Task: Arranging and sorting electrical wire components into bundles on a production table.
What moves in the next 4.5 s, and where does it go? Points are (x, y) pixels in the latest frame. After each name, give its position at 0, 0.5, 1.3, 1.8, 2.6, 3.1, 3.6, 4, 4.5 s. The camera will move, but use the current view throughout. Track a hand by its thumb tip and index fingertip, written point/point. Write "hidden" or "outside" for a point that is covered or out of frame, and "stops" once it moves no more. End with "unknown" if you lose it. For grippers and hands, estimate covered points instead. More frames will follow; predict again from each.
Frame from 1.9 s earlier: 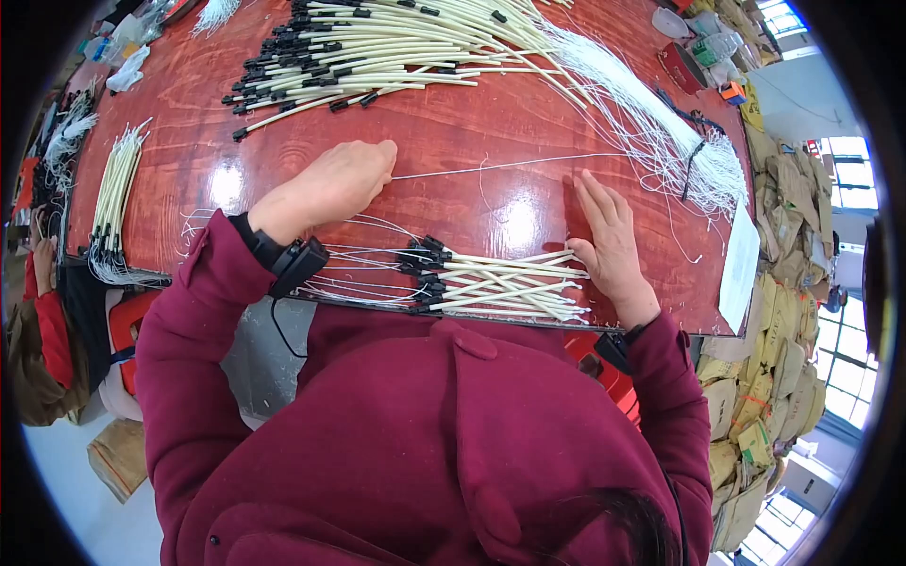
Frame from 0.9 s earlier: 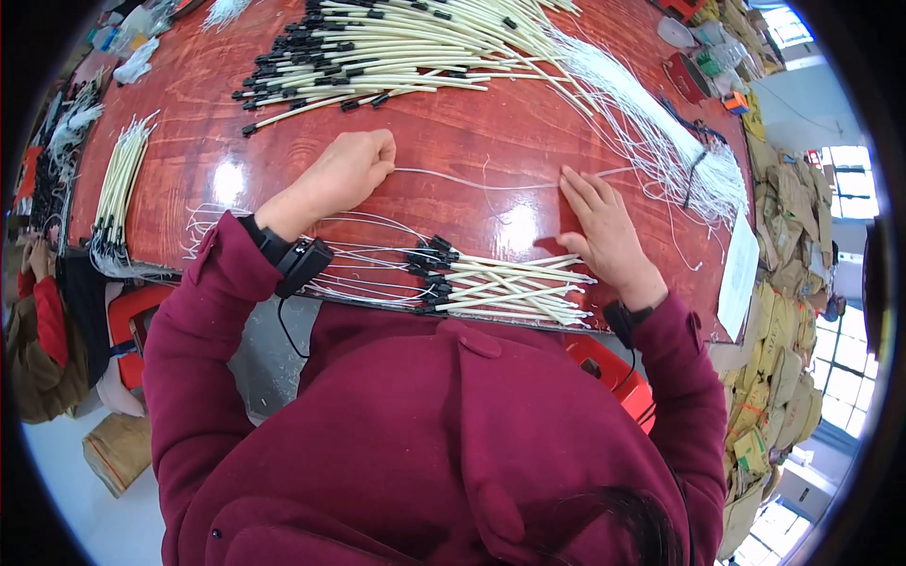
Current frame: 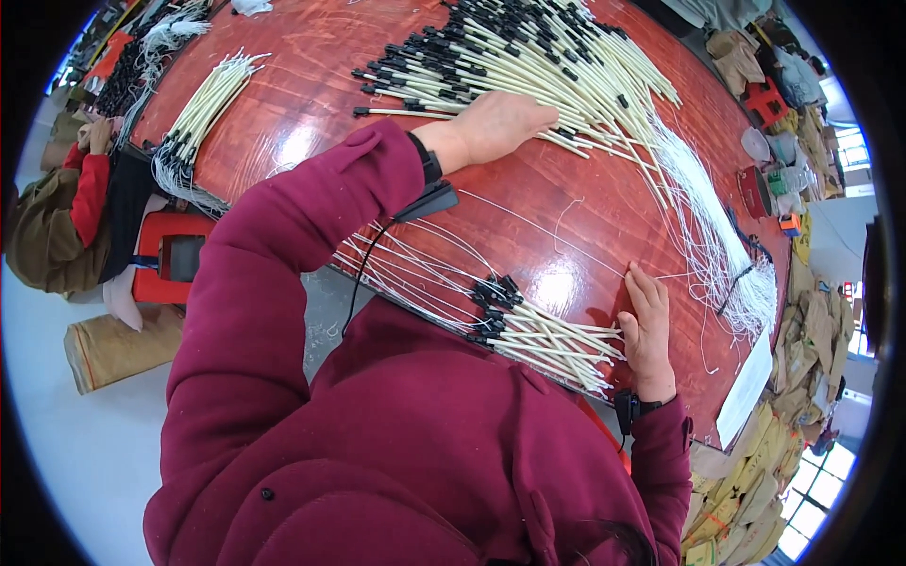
thin white wire: (578, 249) (573, 246) (573, 244) (573, 238) (574, 239) (583, 261) (559, 245) (451, 238) hidden
cream tube with black connector: (512, 120) (400, 152) (387, 165) (380, 173) (403, 167) (519, 216) (529, 230) (556, 313) (563, 319)
left hand: (537, 133)/(536, 126) (470, 156)/(473, 149) unknown
right hand: (616, 313)/(629, 275) (616, 310)/(629, 276) (608, 312)/(629, 274) (608, 309)/(629, 272) (606, 310)/(629, 272) (592, 290)/(617, 236) (593, 264)/(597, 258) (624, 347)/(633, 340) (655, 267)/(669, 245)

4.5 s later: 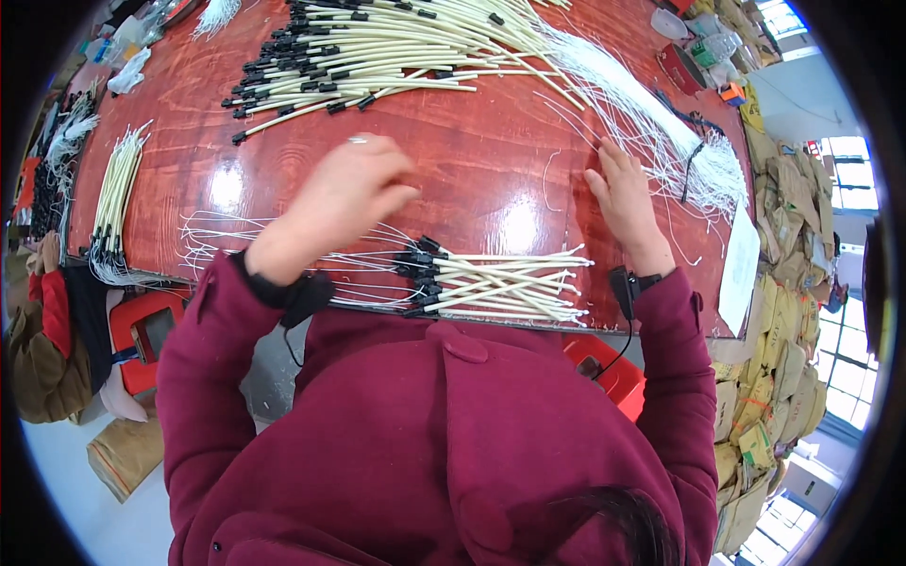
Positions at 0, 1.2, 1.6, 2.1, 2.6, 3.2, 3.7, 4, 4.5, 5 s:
thin white wire: (602, 141) (485, 180) (500, 181) (501, 181) (493, 179) (490, 178) (492, 176) (491, 176) (491, 177) (507, 187)
cream tube with black connector: hidden hidden hidden (429, 74) (299, 130) (276, 182) (277, 180) (278, 179) (281, 176) (426, 173)
left hand: (405, 188)/(404, 170) (358, 163)/(346, 155) (436, 98)/(436, 88) (446, 88)/(447, 86) (336, 124)/(342, 118) (302, 173)/(307, 164) (306, 171)/(309, 162) (306, 170)/(310, 161) (311, 167)/(316, 158) (477, 198)/(480, 187)
right hand: (594, 170)/(601, 143) (564, 223)/(557, 188) (559, 215)/(558, 189) (560, 207)/(558, 188) (565, 204)/(558, 185) (557, 208)/(557, 188) (554, 211)/(558, 188) (552, 215)/(556, 188) (549, 218)/(556, 187) (516, 221)/(517, 157)

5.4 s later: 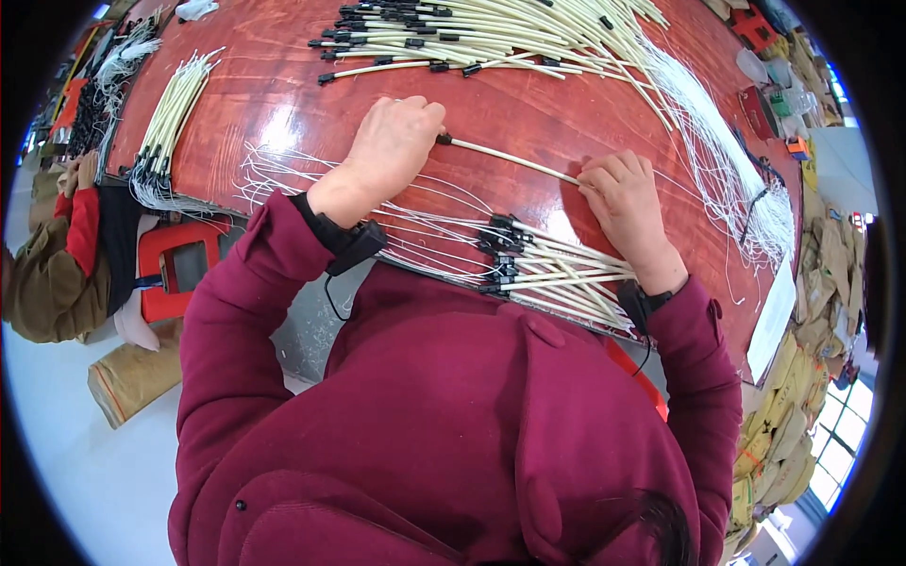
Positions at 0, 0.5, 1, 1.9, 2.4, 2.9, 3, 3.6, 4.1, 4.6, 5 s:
thin white wire: (569, 178) (451, 191) hidden hidden hidden hidden hidden hidden hidden hidden hidden
cream tube with black connector: (512, 158) (566, 221) stops
thin white wire: hidden hidden (662, 153) (579, 172) (584, 177) (580, 172) (574, 170) (568, 164) (568, 164) (587, 166) (605, 185)
cream tube with black connector: hidden hidden hidden hidden hidden (498, 57) (426, 63) (339, 127) (345, 125) (498, 124) (533, 143)
left hand: (442, 133)/(433, 120) (231, 142)/(230, 133) (486, 120)/(477, 96) (445, 122)/(441, 120) (506, 91)/(509, 79) (517, 78)/(523, 73) (467, 74)/(475, 65) (378, 123)/(385, 113) (382, 118)/(387, 107) (535, 157)/(539, 153) (468, 109)/(467, 88)
right hand: (585, 191)/(585, 174) (650, 282)/(657, 275) (652, 181)/(673, 154) (635, 238)/(646, 194) (633, 244)/(643, 193) (630, 242)/(642, 191) (631, 243)/(643, 191) (624, 239)/(641, 190) (622, 240)/(641, 197) (598, 236)/(620, 180) (608, 197)/(616, 150)

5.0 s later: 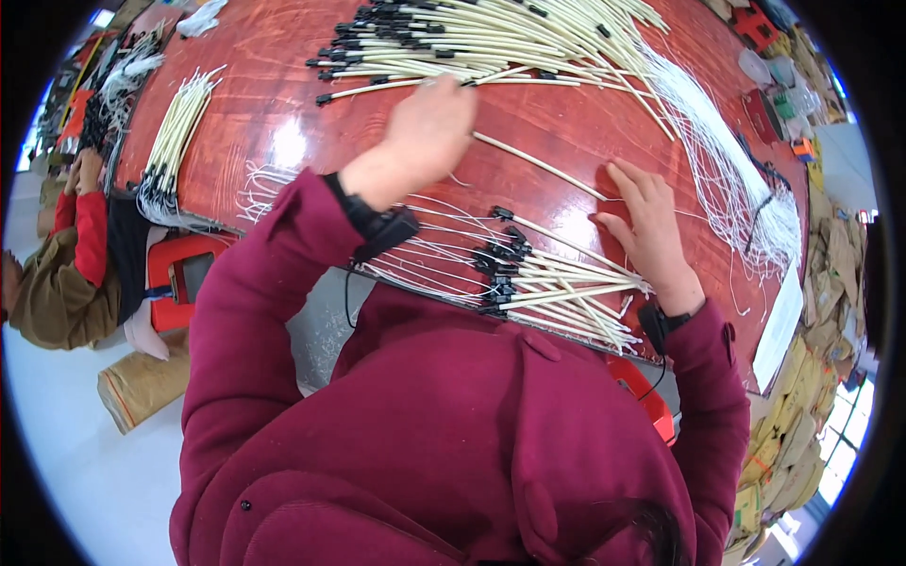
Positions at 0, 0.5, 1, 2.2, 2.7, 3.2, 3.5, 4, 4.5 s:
thin white wire: (606, 198) (581, 201) (438, 216) hidden hidden hidden hidden hidden hidden
cream tube with black connector: (531, 160) (552, 189) (573, 259) hidden hidden hidden hidden hidden hidden
thin white wire: hidden hidden hidden (629, 189) (585, 189) (575, 187) (572, 185) (582, 189) (571, 182)
cream tube with black connector: hidden hidden hidden hidden hidden hidden hidden (552, 57) (472, 65)
left hand: (465, 127)/(463, 106) (456, 153)/(463, 132) (291, 156)/(285, 145) (524, 156)/(524, 150) (468, 143)/(454, 139) (436, 146)/(420, 142) (518, 92)/(507, 77) (568, 76)/(567, 71) (508, 82)/(524, 74)
right hand: (608, 212)/(615, 163) (605, 220)/(605, 213) (641, 275)/(646, 243) (650, 244)/(663, 200) (615, 258)/(629, 203) (620, 254)/(631, 203) (619, 252)/(629, 203) stops

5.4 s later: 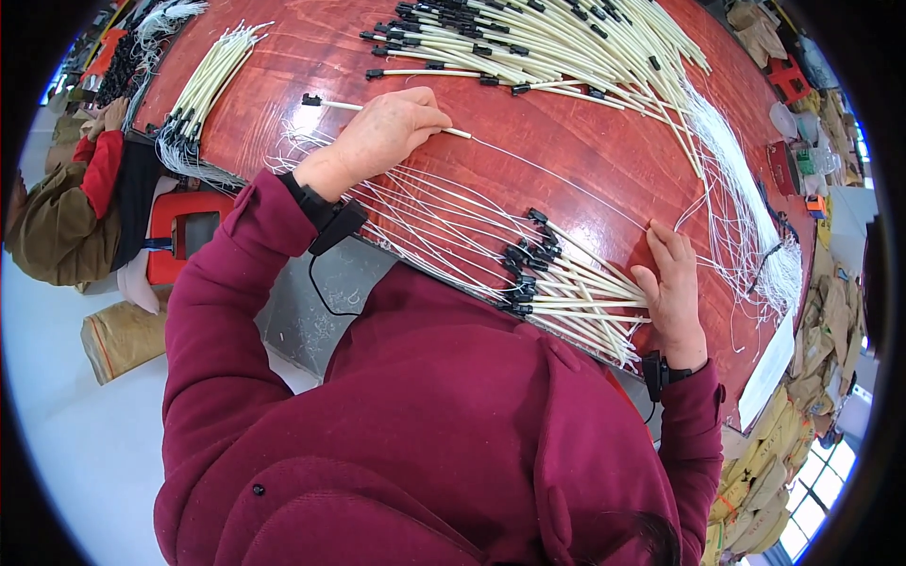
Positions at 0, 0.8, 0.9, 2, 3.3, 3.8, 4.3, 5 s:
thin white wire: (595, 197) (617, 217) (616, 221) (530, 170) hidden hidden hidden hidden
cream tube with black connector: (388, 115) (545, 170) (549, 172) (612, 232) hidden hidden hidden hidden
thin white wire: hidden hidden hidden hidden (679, 261) (625, 213) (606, 212) (604, 210)
left hand: (432, 128)/(446, 121) (594, 200)/(597, 185) (592, 185)/(595, 164) (432, 91)/(441, 86) (634, 228)/(637, 224) (532, 145)/(520, 151) (542, 126)/(526, 109) (593, 128)/(594, 121)
right hand: (633, 267)/(651, 232) (616, 248)/(637, 198) (620, 246)/(641, 198) (665, 286)/(673, 289) (643, 290)/(648, 265) (642, 280)/(656, 242) (644, 280)/(656, 241) (644, 271)/(653, 243)

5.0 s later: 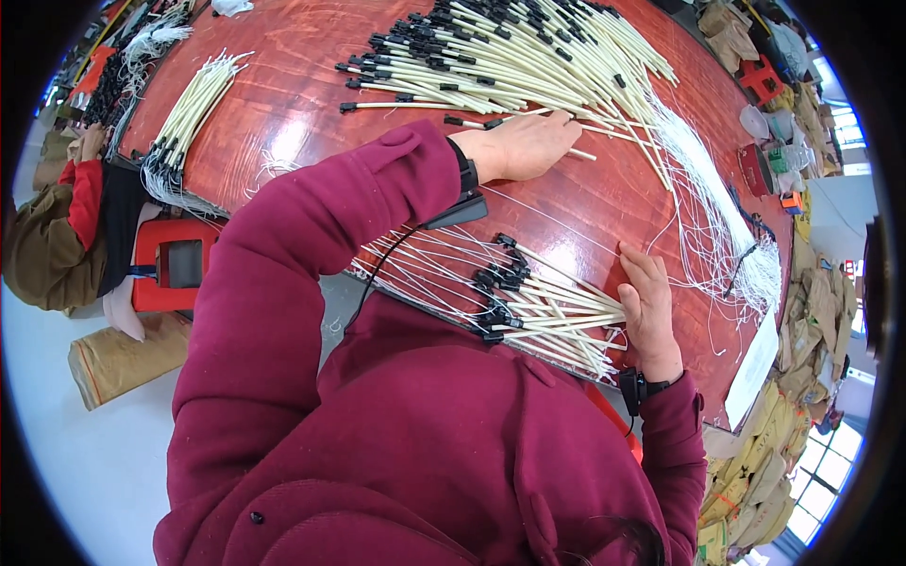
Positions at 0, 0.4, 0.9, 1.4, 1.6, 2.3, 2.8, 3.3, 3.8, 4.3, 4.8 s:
thin white wire: (573, 229) (572, 233) (569, 240) (568, 238) (568, 238) (592, 254) (592, 247) (601, 229) (601, 226) (602, 218) (597, 219)
cream tube with black connector: (521, 134) (489, 139) (374, 162) (369, 161) (372, 161) (520, 193) (522, 192) (510, 196) (512, 197) (517, 199) (519, 200)
left hand: (560, 150)/(562, 143) (537, 166)/(543, 160) (414, 169)/(426, 160) (409, 170)/(421, 159) (412, 170)/(425, 159) (564, 244)/(570, 239) (539, 208)/(542, 197) (528, 208)/(531, 203) (530, 206)/(536, 205) (543, 213)/(546, 213) (547, 216)/(553, 214)
right hand: (616, 286)/(624, 258) (616, 283)/(622, 258) (616, 288)/(621, 260) (608, 290)/(618, 261) (607, 291)/(618, 261) (586, 279)/(606, 224) (608, 266)/(617, 231) (616, 243)/(627, 227) (594, 283)/(595, 251) (599, 272)/(604, 235) (595, 272)/(600, 228)

